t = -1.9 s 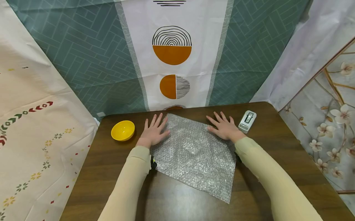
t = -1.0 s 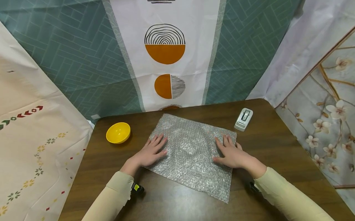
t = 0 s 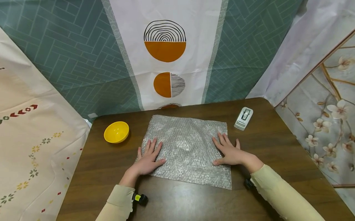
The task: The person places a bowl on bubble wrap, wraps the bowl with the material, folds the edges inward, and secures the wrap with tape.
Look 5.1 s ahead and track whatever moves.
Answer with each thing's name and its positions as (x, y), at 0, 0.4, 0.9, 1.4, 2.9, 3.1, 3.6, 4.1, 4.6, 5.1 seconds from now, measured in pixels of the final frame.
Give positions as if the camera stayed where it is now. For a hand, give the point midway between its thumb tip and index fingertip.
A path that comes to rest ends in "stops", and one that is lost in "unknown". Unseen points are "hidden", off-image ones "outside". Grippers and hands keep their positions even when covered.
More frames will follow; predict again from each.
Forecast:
right hand: (211, 150) (207, 143) (201, 148) (201, 151) (204, 142) stops

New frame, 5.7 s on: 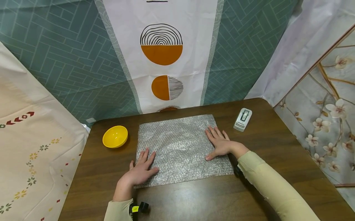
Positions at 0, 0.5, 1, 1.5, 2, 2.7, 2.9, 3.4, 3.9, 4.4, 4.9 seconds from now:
yellow bowl: (115, 137) (115, 137) (115, 137) (115, 137) (115, 137) (116, 137) (116, 137) (116, 137) (119, 136) (128, 134) (142, 135)

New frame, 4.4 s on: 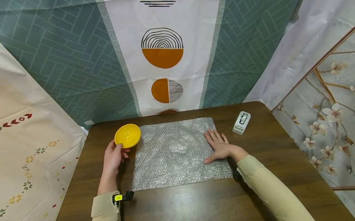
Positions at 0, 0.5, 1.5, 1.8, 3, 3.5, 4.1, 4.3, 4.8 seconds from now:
yellow bowl: (128, 136) (142, 137) (168, 140) (171, 141) (183, 142) stops
left hand: (116, 141) (131, 140) (156, 141) (161, 143) (172, 143) (171, 143) (164, 137) (162, 138) (170, 156)

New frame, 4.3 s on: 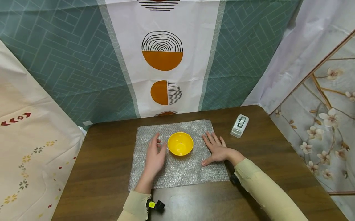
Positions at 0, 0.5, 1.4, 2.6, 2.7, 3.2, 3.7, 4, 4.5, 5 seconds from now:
left hand: (160, 139) (168, 157) (170, 160) stops
right hand: (200, 149) (200, 149) (208, 149) (216, 160) (216, 159) (212, 156) (202, 146) (192, 143) (188, 137) (184, 139)

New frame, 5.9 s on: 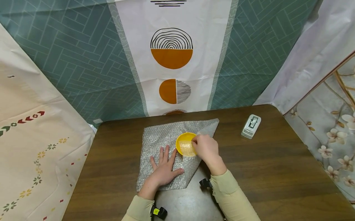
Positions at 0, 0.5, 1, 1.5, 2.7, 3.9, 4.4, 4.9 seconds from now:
left hand: (178, 159) (178, 160) (179, 159) (173, 153) (187, 152) (191, 157) stops
right hand: (190, 143) (191, 140) (189, 148) (186, 149) (189, 151) (215, 124) stops

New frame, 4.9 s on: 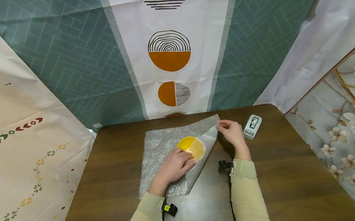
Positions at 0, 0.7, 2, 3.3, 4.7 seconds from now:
left hand: (193, 160) (193, 160) (193, 160) (186, 157) (181, 152)
right hand: (217, 124) (209, 133) (197, 143) (194, 146) (186, 154)

